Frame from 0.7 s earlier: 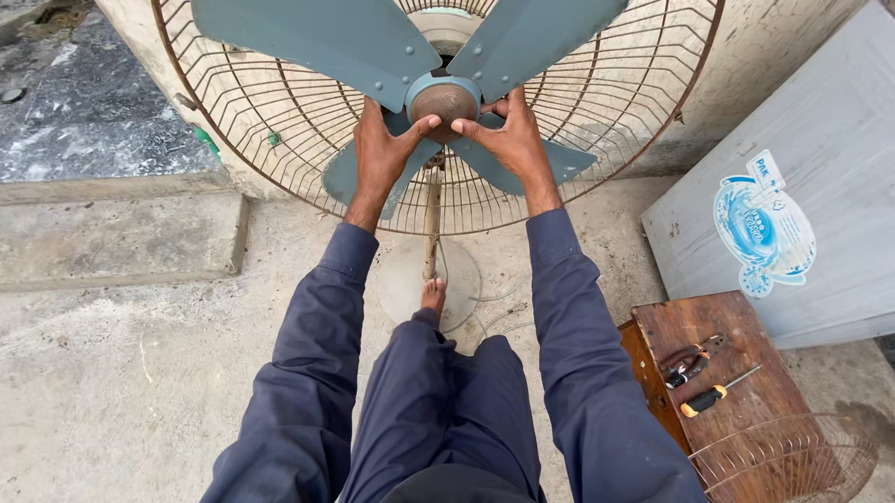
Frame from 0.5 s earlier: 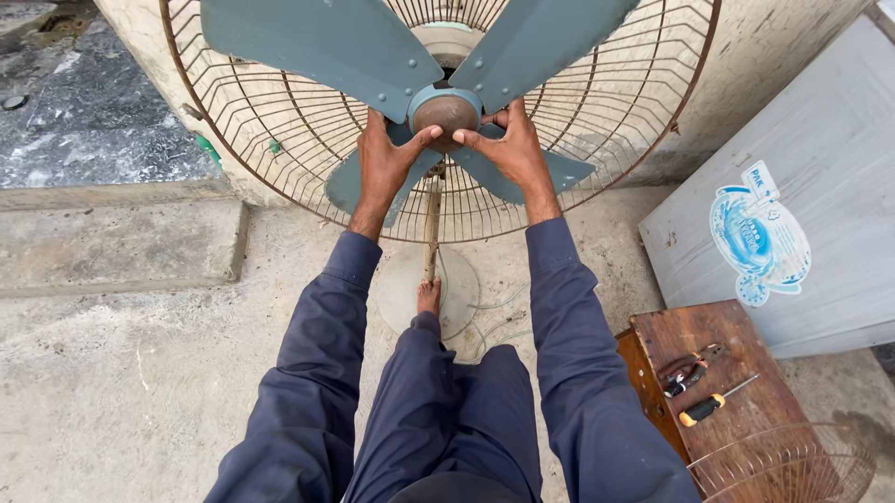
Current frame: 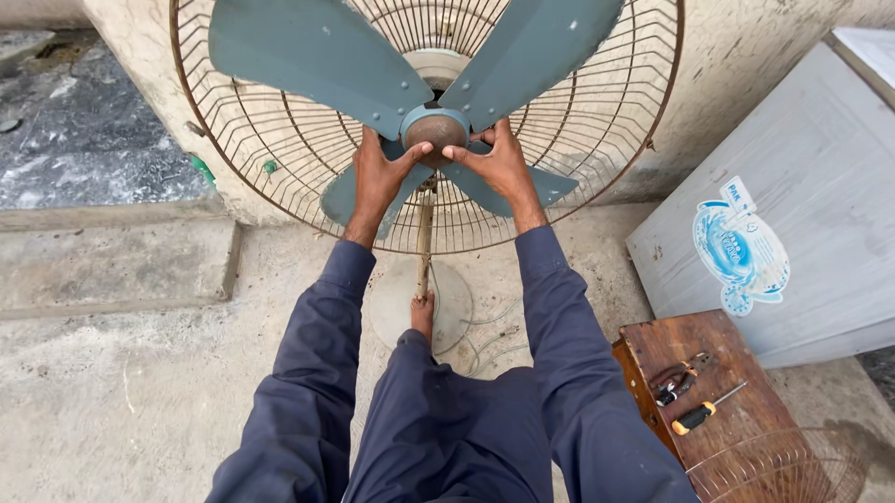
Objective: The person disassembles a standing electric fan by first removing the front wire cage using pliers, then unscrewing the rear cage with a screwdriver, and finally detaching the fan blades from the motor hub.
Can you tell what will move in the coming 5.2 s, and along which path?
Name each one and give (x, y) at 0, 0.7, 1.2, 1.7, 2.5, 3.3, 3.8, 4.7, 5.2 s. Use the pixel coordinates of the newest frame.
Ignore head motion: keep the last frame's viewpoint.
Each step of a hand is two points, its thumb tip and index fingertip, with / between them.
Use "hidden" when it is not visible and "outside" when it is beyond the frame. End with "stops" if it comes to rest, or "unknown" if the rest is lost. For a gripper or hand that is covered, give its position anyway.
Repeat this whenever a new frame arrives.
blue-gray fan blade assembly: (435, 136) (435, 83) (433, 144) (430, 150) (438, 141) (443, 144) (441, 145) (436, 160) (464, 220)
left hand: (432, 144)/(388, 111) (430, 144)/(380, 101) (426, 158)/(381, 124) (372, 134)/(380, 132) (400, 142)/(399, 136) (410, 137)/(400, 121) (406, 132)/(405, 134) (401, 136)/(374, 171) (426, 205)/(396, 240)
right hand: (446, 152)/(482, 100) (446, 136)/(483, 104) (444, 163)/(483, 122) (488, 148)/(480, 140) (449, 168)/(484, 149) (464, 160)/(470, 148) (458, 165)/(475, 150) (455, 169)/(474, 144) (483, 238)/(512, 208)

